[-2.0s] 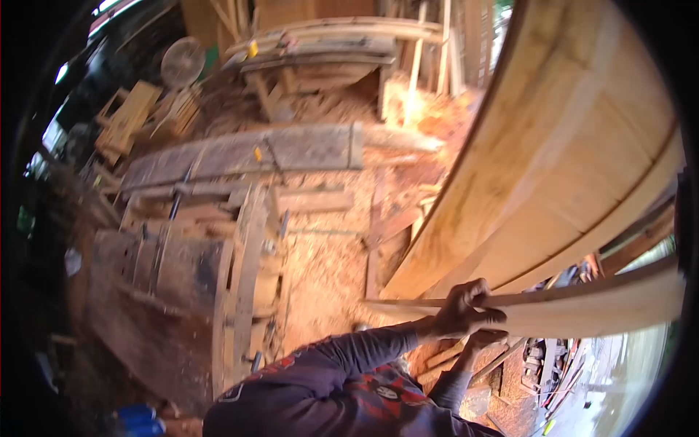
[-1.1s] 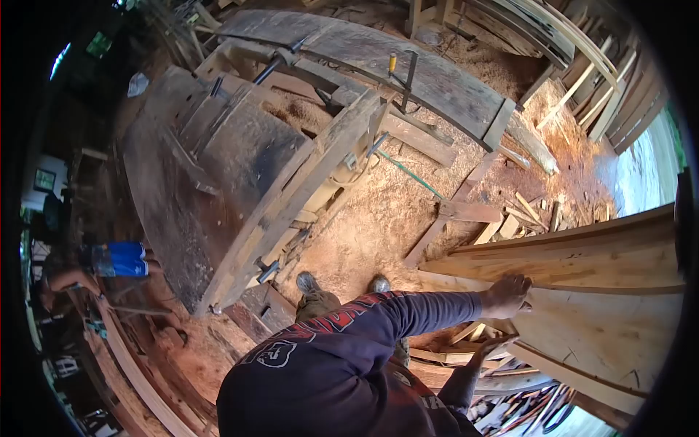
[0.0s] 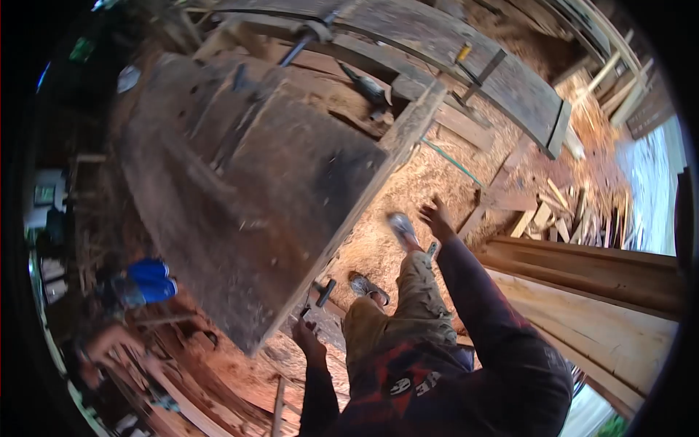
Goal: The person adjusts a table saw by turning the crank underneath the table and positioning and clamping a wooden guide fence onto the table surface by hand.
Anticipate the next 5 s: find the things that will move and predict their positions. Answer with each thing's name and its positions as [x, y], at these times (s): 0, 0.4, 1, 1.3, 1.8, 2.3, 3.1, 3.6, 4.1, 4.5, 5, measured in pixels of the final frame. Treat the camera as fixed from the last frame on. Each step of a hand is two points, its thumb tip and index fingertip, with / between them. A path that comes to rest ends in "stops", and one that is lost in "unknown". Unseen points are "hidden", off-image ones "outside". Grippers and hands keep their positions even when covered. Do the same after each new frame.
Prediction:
black pipe locking handle: [325, 293] hidden hidden hidden [333, 281] [343, 269] [323, 288] stops
left hand: [297, 317]/[301, 317] [310, 286]/[308, 287] [306, 278]/[304, 279] [311, 281]/[302, 281] [325, 268]/[321, 265] [334, 271]/[337, 265] [339, 296]/[340, 295] [315, 343]/[306, 338] [317, 312]/[305, 306] [311, 315]/[308, 315] [313, 315]/[311, 315]
right hand: [438, 198]/[433, 201] [406, 148]/[398, 158] [358, 204]/[358, 214] [303, 263]/[312, 265] [327, 295]/[332, 285] [317, 325]/[312, 315] [313, 315]/[310, 306] [346, 317]/[343, 310] [307, 305]/[303, 301] [298, 298]/[296, 295] [297, 296]/[298, 295]

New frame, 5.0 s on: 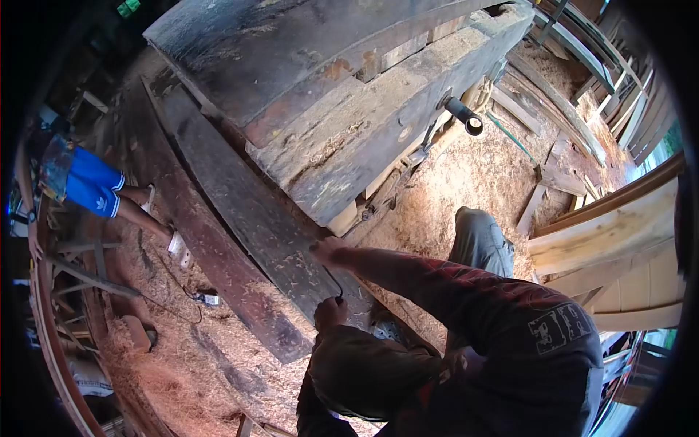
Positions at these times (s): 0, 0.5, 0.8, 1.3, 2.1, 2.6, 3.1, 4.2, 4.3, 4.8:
thin metal crank with dark grip: [337, 298] [307, 281] [305, 279] [301, 274] [302, 284] [311, 287] [310, 291] [315, 278] [314, 280] [313, 261]
left hand: [344, 300]/[337, 304] [306, 285]/[299, 289] [307, 287]/[301, 288] [300, 284]/[295, 285] [307, 288]/[302, 290] [311, 291]/[306, 295] [318, 294]/[312, 293] [322, 295]/[310, 286] [321, 295]/[306, 285] [326, 283]/[311, 275]
right hand: [321, 257]/[322, 255] [348, 280]/[346, 276] [351, 292]/[343, 284] unknown

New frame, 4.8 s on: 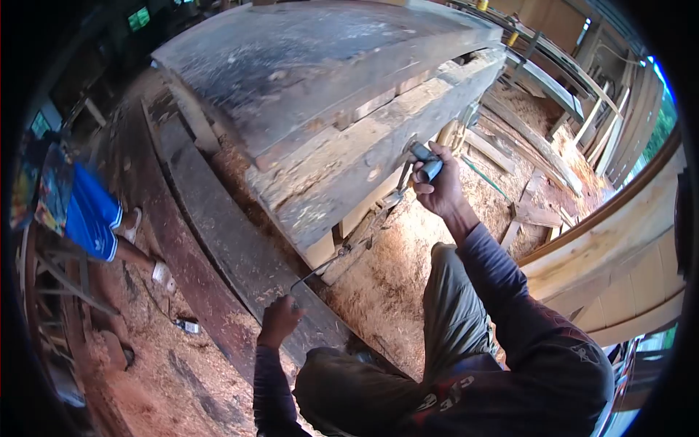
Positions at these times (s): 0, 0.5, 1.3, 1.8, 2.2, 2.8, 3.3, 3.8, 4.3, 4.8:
black pipe locking handle: [428, 166] [428, 164] [435, 143] [433, 141] [440, 142] [459, 127] hidden hidden hidden hidden
left hand: [303, 311]/[290, 304] [364, 287]/[355, 277] [444, 163]/[443, 153] [462, 141]/[451, 147] [450, 158]/[443, 165] [468, 158]/[460, 161] [432, 190]/[416, 198] [437, 207]/[421, 217] [423, 193]/[406, 201] [520, 19]/[506, 33]
right hand: [437, 142]/[417, 154] [416, 166]/[425, 161] [436, 170]/[438, 157] [418, 169]/[411, 164] [429, 169]/[417, 165] [447, 141]/[438, 136] [453, 134]/[448, 144] [487, 139]/[487, 150] [510, 142]/[510, 154] [516, 31]/[515, 40]

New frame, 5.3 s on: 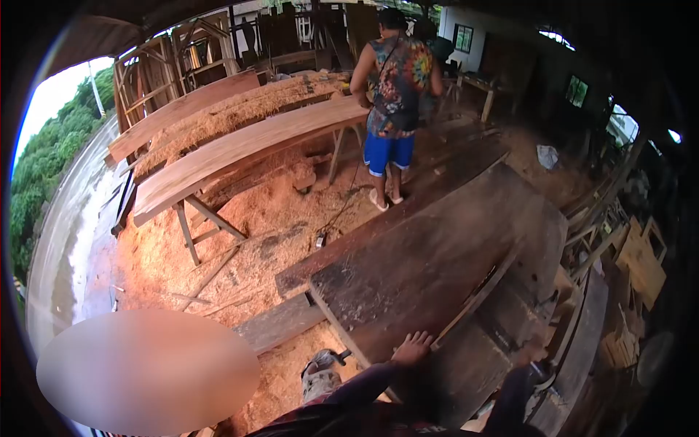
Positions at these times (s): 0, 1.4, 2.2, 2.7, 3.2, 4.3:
metal T-handle fence clamp: [537, 366] [531, 347] stops
right hand: [535, 329]/[533, 328] [481, 328]/[486, 317] [496, 322]/[494, 317] [491, 327]/[485, 318] [486, 329]/[488, 323] [490, 333]/[493, 326]

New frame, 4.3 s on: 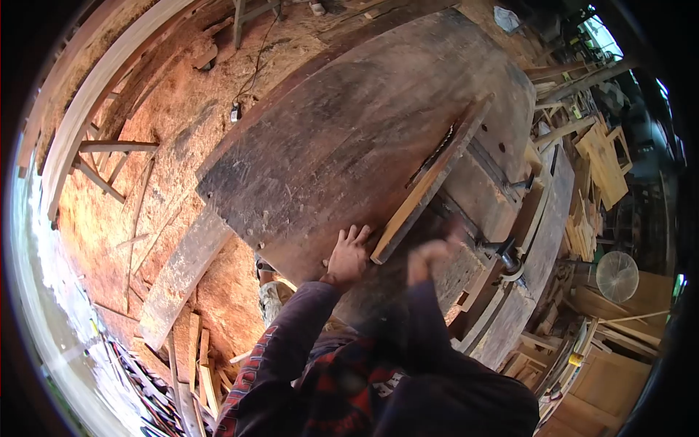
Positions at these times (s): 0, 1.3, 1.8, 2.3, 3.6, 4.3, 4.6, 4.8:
right hand: [454, 231]/[456, 217] [460, 215]/[455, 200] [437, 213]/[436, 198] [439, 220]/[438, 208] [516, 181]/[522, 186] [497, 253]/[500, 260] [500, 256]/[498, 249] [507, 249]/[497, 233]

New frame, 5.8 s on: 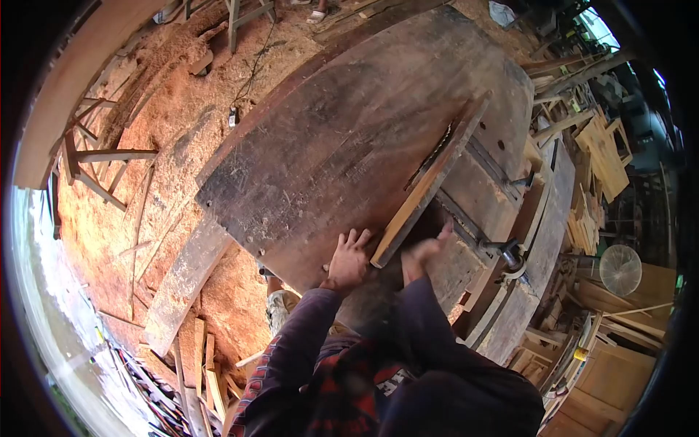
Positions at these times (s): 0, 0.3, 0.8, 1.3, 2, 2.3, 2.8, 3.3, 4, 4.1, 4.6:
right hand: [446, 230]/[439, 212] [442, 219]/[433, 201] [432, 218]/[425, 205] [493, 256]/[498, 242] [504, 243]/[503, 237] [502, 241]/[505, 246] [466, 205]/[465, 193] [447, 198]/[446, 186] [470, 221]/[479, 206] [490, 240]/[496, 223] [500, 242]/[499, 235]

